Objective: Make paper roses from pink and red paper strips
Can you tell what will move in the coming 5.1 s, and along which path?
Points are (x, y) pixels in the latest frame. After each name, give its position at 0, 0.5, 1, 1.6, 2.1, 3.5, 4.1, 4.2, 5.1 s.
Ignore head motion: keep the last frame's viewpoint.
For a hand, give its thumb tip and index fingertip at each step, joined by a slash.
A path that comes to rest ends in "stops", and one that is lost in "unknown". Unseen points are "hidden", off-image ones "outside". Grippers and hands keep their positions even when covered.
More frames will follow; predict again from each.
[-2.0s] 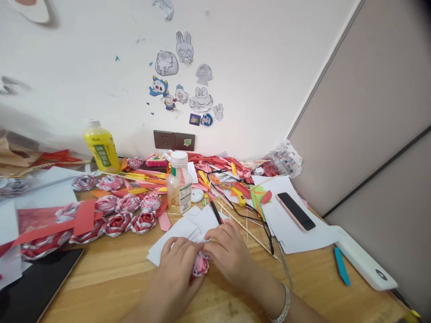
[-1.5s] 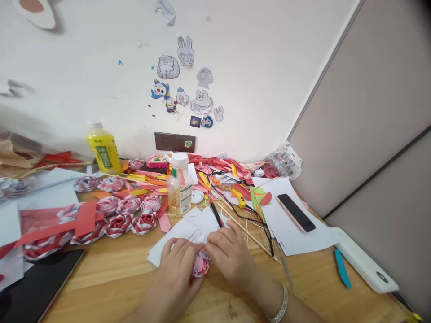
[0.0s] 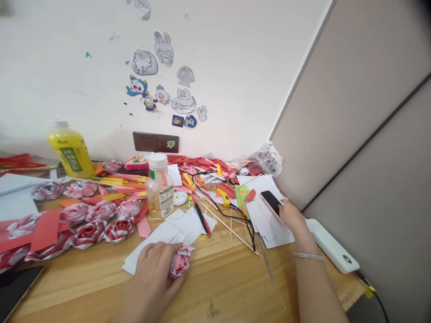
pink and white paper rose: (179, 263) (180, 264) (179, 263) (179, 264) (181, 262) (174, 249) (185, 262) (185, 261) (186, 265)
left hand: (181, 265)/(183, 251) (181, 265)/(183, 251) (182, 266)/(183, 250) (183, 267)/(184, 251) (183, 266)/(185, 246) (182, 256)/(175, 230) (183, 264)/(189, 242) (182, 264)/(190, 243) (181, 263)/(191, 248)
right hand: (282, 204)/(280, 199) (290, 207)/(287, 206) unknown

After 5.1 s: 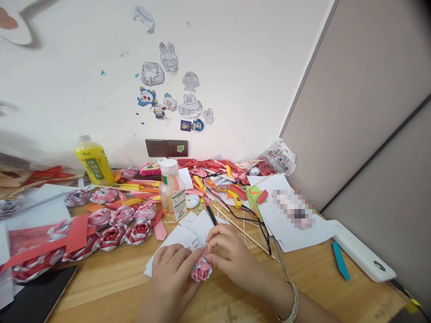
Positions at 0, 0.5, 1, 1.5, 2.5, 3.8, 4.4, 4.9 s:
right hand: (205, 253)/(207, 257) (208, 247)/(207, 255) (209, 245)/(208, 254) (210, 247)/(209, 255) (208, 245)/(210, 253) (207, 246)/(207, 252) (210, 248)/(206, 255) (210, 249)/(207, 254)

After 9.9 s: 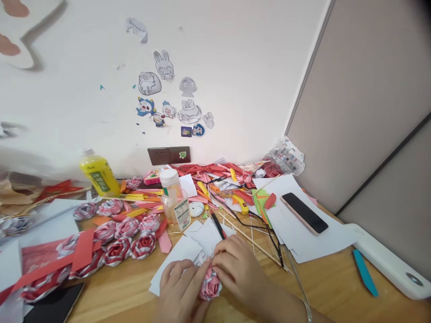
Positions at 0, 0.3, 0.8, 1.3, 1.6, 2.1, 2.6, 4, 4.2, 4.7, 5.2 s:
pink and white paper rose: (210, 284) (210, 285) (211, 285) (211, 284) (209, 283) (205, 276) (204, 278) (209, 283) stops
left hand: (203, 285)/(212, 262) (202, 285)/(212, 263) (201, 286)/(211, 263) (201, 285)/(211, 262) (199, 285)/(209, 260) (197, 280)/(204, 256) (197, 281)/(203, 256) (202, 284)/(210, 260) stops
right hand: (216, 264)/(214, 271) (216, 265)/(215, 267) (217, 261)/(214, 272) (213, 266)/(216, 271) (216, 266)/(210, 272) (220, 266)/(206, 260) (223, 270)/(204, 262) (217, 262)/(216, 268) (218, 262)/(216, 270) (216, 262)/(218, 271) (218, 264)/(218, 272)

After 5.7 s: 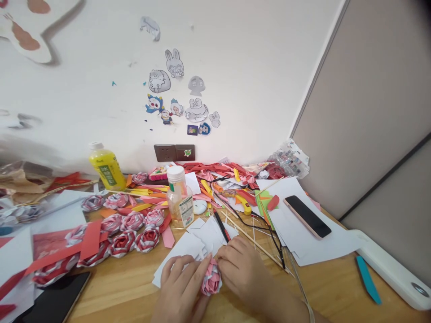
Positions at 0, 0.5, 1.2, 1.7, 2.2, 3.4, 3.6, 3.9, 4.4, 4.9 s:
pink and white paper rose: (211, 279) (211, 280) (204, 258) (202, 270) (207, 279) (206, 277) (207, 277) (207, 278) stops
left hand: (204, 279)/(212, 257) (205, 282)/(214, 255) (203, 272)/(200, 242) (207, 279)/(207, 253) (204, 282)/(214, 256) (200, 283)/(212, 255) (201, 283)/(213, 256) (203, 284)/(213, 256) (202, 285)/(214, 258) (199, 286)/(214, 263)
right hand: (221, 261)/(220, 272) (224, 259)/(215, 264) (222, 262)/(212, 257) (218, 266)/(211, 268) (218, 265)/(213, 269) (218, 263)/(215, 265) (219, 261)/(216, 268) stops

